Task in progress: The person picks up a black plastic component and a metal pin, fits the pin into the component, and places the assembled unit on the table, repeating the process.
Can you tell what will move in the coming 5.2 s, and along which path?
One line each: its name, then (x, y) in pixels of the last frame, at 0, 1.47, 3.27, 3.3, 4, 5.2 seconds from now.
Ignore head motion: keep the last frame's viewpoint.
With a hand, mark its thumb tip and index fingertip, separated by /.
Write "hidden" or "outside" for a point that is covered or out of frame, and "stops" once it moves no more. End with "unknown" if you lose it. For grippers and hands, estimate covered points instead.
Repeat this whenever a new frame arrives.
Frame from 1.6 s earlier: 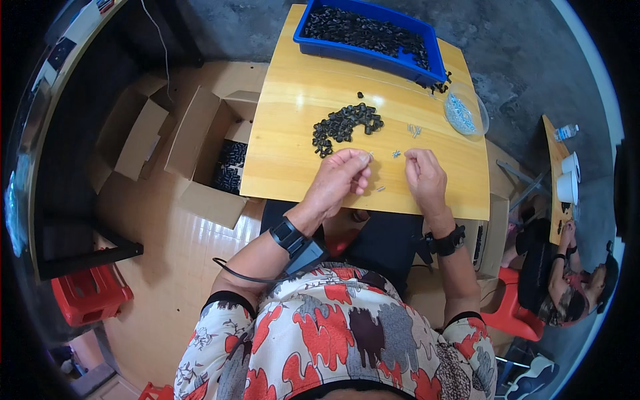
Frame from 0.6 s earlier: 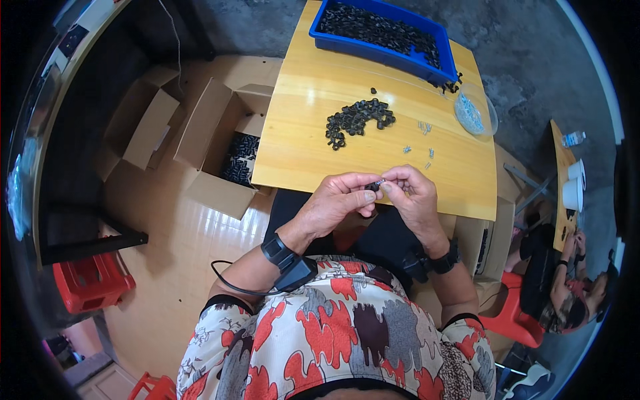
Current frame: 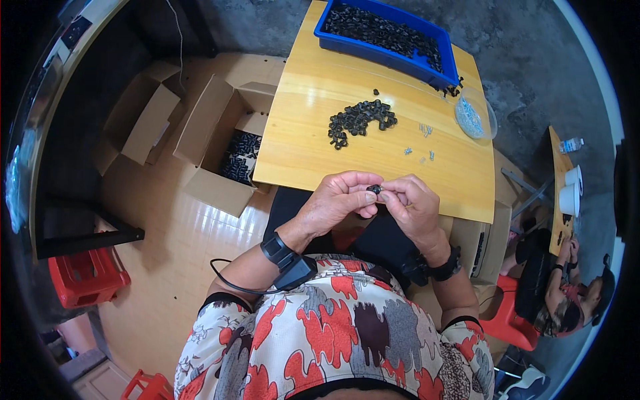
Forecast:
black plastic component: (374, 189) (368, 186) (369, 190) (369, 189) (371, 191) (346, 180)
left hand: (371, 194)/(379, 181) (364, 190)/(371, 184) (361, 181)/(374, 197) (360, 181)/(373, 196) (361, 187)/(371, 196) (337, 182)/(344, 177)
right hand: (385, 193)/(388, 185) (375, 192)/(379, 188) (378, 190)/(381, 185) (377, 190)/(381, 185) (373, 199)/(372, 185) (368, 138)/(369, 132)

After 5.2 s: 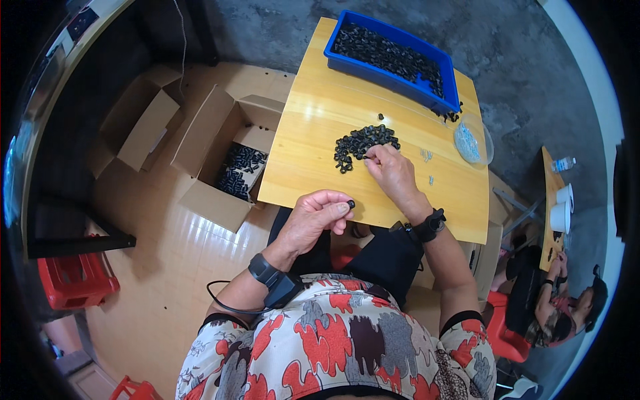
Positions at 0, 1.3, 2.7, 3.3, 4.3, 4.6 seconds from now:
black plastic component: (351, 204) (374, 215) (379, 215) (384, 212) (381, 221) (380, 222)
black plastic component: (366, 157) hidden (384, 206) (387, 205) (386, 217) (384, 219)
left hand: (342, 205)/(349, 201) (369, 217)/(377, 216) (376, 204)/(387, 209) (379, 216)/(388, 219) (377, 227)/(382, 229) (376, 229)/(381, 231)
right hand: (370, 161)/(372, 156) (381, 215)/(380, 209) (375, 218)/(388, 199) (377, 216)/(394, 200) (386, 221)/(389, 213) (387, 221)/(391, 217)

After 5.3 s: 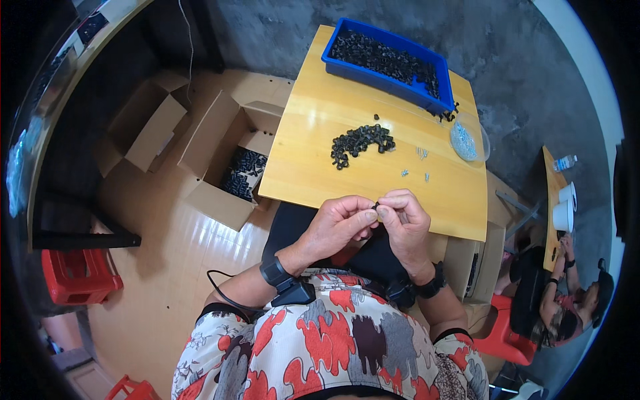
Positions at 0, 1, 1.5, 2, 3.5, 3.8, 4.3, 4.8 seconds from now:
black plastic component: (375, 207) (376, 204) (377, 202) (375, 212) (370, 219) (372, 218) (368, 213) (278, 166)
left hand: (373, 213)/(379, 215) (366, 207)/(375, 209) (369, 201)/(377, 204) (368, 210)/(377, 216) (370, 227)/(366, 238) (375, 226)/(369, 240) (368, 220)/(365, 233) (279, 172)/(284, 180)
right hand: (380, 208)/(382, 204) (362, 224)/(375, 204) (368, 217)/(384, 196) (367, 217)/(385, 201) (371, 230)/(388, 222) (370, 229)/(389, 224) (366, 223)/(382, 219) (379, 224)/(385, 208)

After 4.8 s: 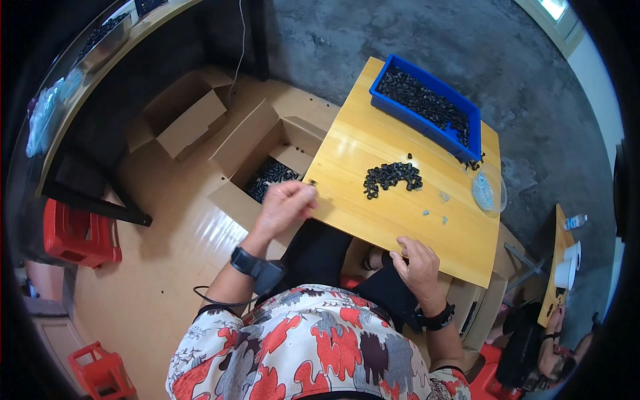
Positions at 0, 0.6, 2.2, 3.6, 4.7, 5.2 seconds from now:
black plastic component: hidden hidden hidden (405, 201) (417, 218) (397, 225)
left hand: (312, 190)/(315, 198) (293, 173)/(298, 168) (372, 207)/(377, 202) (370, 204)/(377, 200) (373, 208)/(377, 201) (392, 229)/(395, 224)
right hand: (394, 255)/(401, 241) (397, 254)/(403, 245) (427, 201)/(430, 199) (406, 206)/(410, 202) (418, 223)/(419, 216) (399, 232)/(402, 227)

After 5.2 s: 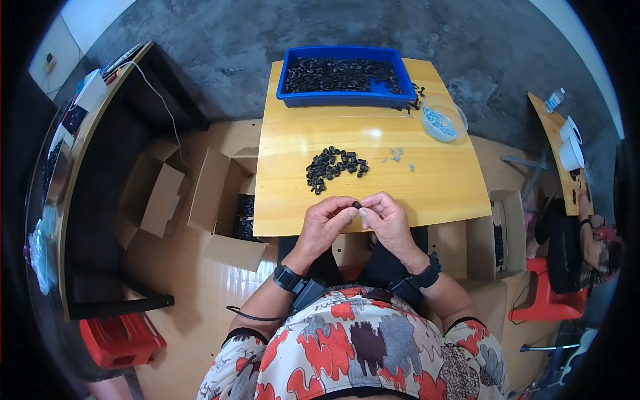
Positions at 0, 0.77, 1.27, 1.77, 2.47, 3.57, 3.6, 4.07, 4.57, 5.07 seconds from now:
black plastic component: (357, 205) (343, 212) stops
small metal pin: (384, 160) hidden hidden hidden (350, 208) hidden hidden hidden hidden hidden
right hand: (362, 211)/(363, 205) (383, 158)/(378, 151) (381, 172)/(384, 172) (390, 194)/(391, 188) (360, 207)/(358, 200) (352, 211)/(350, 207) (352, 211)/(350, 207) (375, 188)/(376, 183) (375, 172)/(374, 164) (372, 175)/(375, 170)

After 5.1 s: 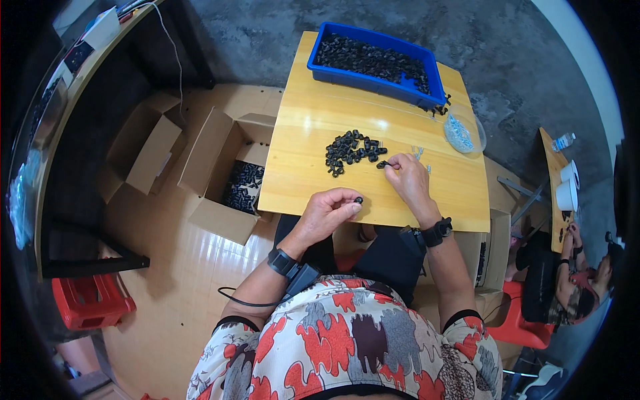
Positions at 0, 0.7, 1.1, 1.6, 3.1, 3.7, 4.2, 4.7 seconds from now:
black plastic component: hidden hidden (358, 155) (373, 183) (368, 203) (367, 200) stops
right hand: (389, 167)/(392, 163) (368, 170)/(368, 161) (360, 160)/(361, 153) (373, 185)/(376, 182) (376, 205)/(377, 199) (373, 204)/(373, 197) (374, 200)/(371, 196) (371, 196)/(367, 190)

